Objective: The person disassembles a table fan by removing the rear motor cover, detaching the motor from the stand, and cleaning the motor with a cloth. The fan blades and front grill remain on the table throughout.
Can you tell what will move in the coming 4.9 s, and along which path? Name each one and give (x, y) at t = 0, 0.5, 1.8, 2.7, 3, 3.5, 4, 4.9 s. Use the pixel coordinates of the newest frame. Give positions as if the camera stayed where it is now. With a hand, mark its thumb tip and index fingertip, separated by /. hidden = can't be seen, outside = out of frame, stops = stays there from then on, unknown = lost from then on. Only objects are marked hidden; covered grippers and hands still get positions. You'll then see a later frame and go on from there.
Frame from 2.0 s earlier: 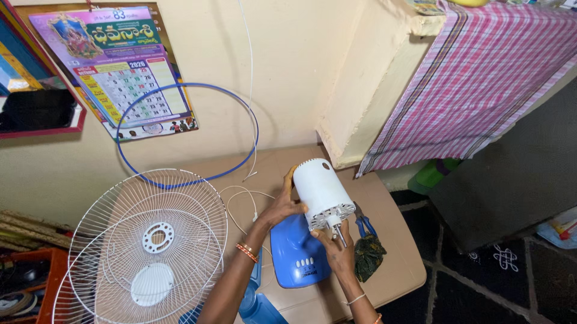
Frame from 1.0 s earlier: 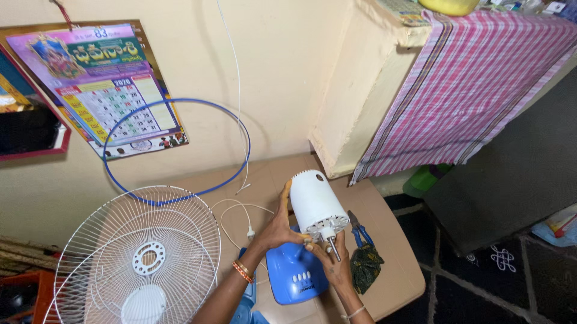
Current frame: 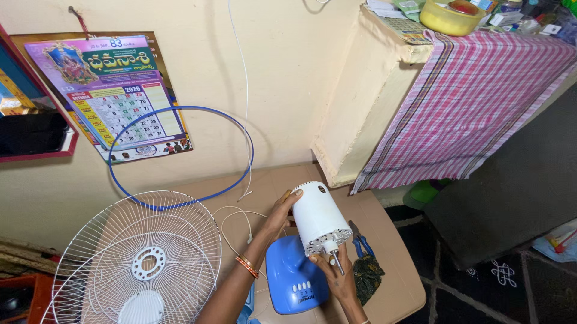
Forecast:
left hand: (298, 192)/(303, 195) (298, 193)/(306, 195) (306, 195)/(306, 192) (307, 195)/(305, 191) (298, 201)/(283, 193) (341, 250)/(300, 222) (351, 254)/(314, 227) (346, 233)/(296, 235)
right hand: (312, 256)/(329, 233) (311, 257)/(326, 239) (313, 257)/(323, 248) (350, 246)/(347, 225) (351, 196)/(339, 193) (309, 185)/(307, 192) (328, 257)/(325, 256) (309, 173)/(291, 192)

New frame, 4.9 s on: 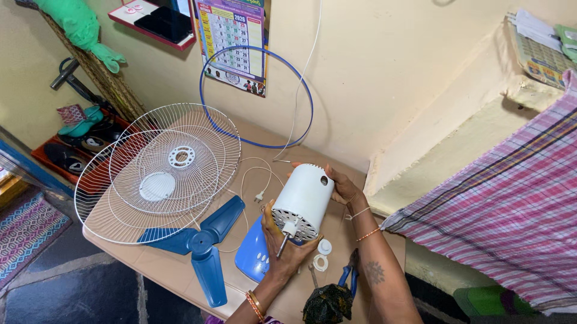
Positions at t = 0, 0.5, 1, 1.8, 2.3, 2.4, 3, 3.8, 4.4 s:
left hand: (320, 238)/(269, 203) (319, 237)/(272, 203) (319, 238)/(274, 204) (321, 238)/(271, 205) (321, 240)/(272, 205) (320, 239)/(271, 204) (320, 240)/(271, 201) (273, 215)/(276, 201) (272, 214)/(274, 202)
right hand: (326, 162)/(303, 172) (324, 168)/(299, 165) (320, 167)/(297, 167) (322, 170)/(299, 165) stops

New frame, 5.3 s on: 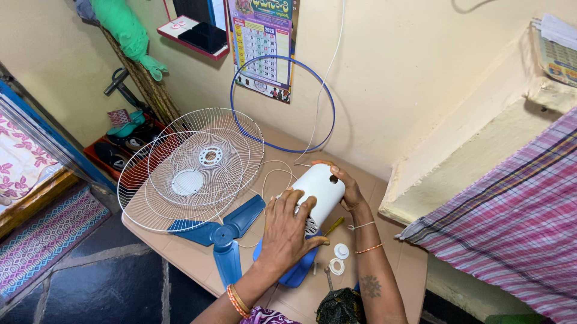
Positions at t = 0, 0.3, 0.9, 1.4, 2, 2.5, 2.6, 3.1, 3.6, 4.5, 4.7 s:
left hand: (326, 245)/(313, 199) (321, 229)/(309, 201) (319, 233)/(308, 202) (322, 235)/(314, 205) (312, 235)/(320, 235) (304, 233)/(313, 228) (301, 233)/(312, 228) (318, 231)/(321, 218) (311, 235)/(316, 219) (310, 237)/(318, 218) (315, 236)/(322, 219)
right hand: (333, 167)/(314, 164) (334, 169)/(315, 164) (339, 171)/(320, 165) (337, 225)/(340, 218) (323, 240)/(330, 230) (314, 237)/(321, 228) (312, 236)/(321, 229) (311, 235)/(320, 228) (310, 235)/(319, 230) (309, 235)/(322, 230) (310, 237)/(326, 231)

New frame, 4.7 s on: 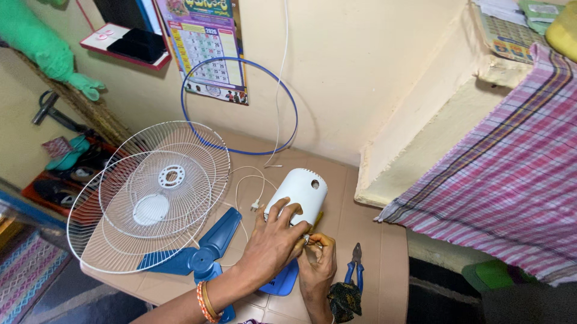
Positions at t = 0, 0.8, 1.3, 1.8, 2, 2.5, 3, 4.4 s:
table fan body with white motor housing and blue base: (298, 200) (292, 201) (291, 203) (293, 203) (293, 203) (292, 205) stops
left hand: (301, 247)/(305, 227) (286, 248)/(296, 227) (285, 248)/(294, 229) (284, 249)/(295, 229) (286, 247)/(295, 229) (276, 244)/(291, 234) (268, 239)/(277, 214) (261, 230)/(267, 210)
right hand: (297, 245)/(311, 236) (301, 248)/(307, 242) (296, 252)/(304, 244) (299, 254)/(305, 249) (301, 251)/(307, 247) (294, 248)/(307, 245) stops

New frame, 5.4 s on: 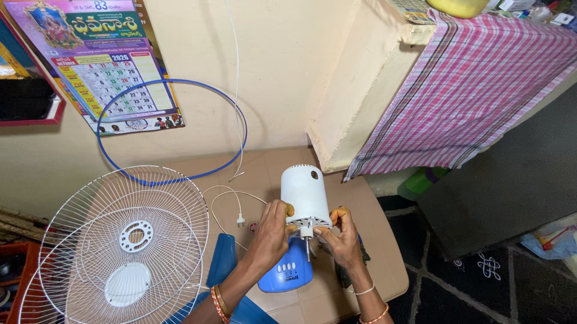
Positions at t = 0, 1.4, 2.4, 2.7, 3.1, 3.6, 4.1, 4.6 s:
table fan body with white motor housing and blue base: (305, 197) (302, 195) (299, 187) (295, 181) (287, 188) (280, 197) (306, 203) (300, 206)
left hand: (291, 230)/(289, 213) (304, 225)/(310, 209) (301, 208)/(313, 193) (295, 196)/(305, 179) (283, 206)/(292, 188) (271, 217)/(282, 201) (287, 228)/(280, 208) (282, 234)/(275, 231)
right hand: (315, 229)/(331, 220) (316, 227)/(326, 213) (313, 227)/(320, 214) (304, 220)/(307, 208) (291, 224)/(297, 217) (284, 236)/(291, 229) (302, 238)/(310, 229) (300, 244)/(308, 232)

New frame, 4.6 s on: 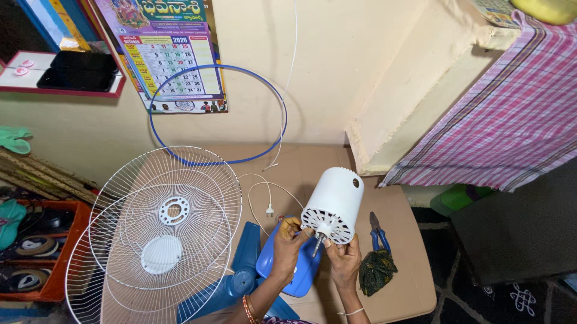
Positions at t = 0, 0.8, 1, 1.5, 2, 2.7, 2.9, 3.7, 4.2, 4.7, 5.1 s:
left hand: (311, 230)/(304, 225) (312, 229)/(305, 226) (311, 227)/(306, 223) (314, 230)/(308, 226) (314, 226)/(307, 230) (328, 232)/(309, 215) (330, 231)/(308, 219) (327, 233)/(314, 209) (328, 234)/(319, 214) (338, 239)/(324, 214) (340, 242)/(323, 214)
right hand: (327, 242)/(336, 231) (326, 238)/(337, 228) (325, 243)/(337, 231) (326, 249)/(338, 232) (329, 242)/(341, 231) (329, 243)/(339, 233) (331, 243)/(340, 233) (334, 244)/(355, 232) (337, 240)/(353, 235) stops

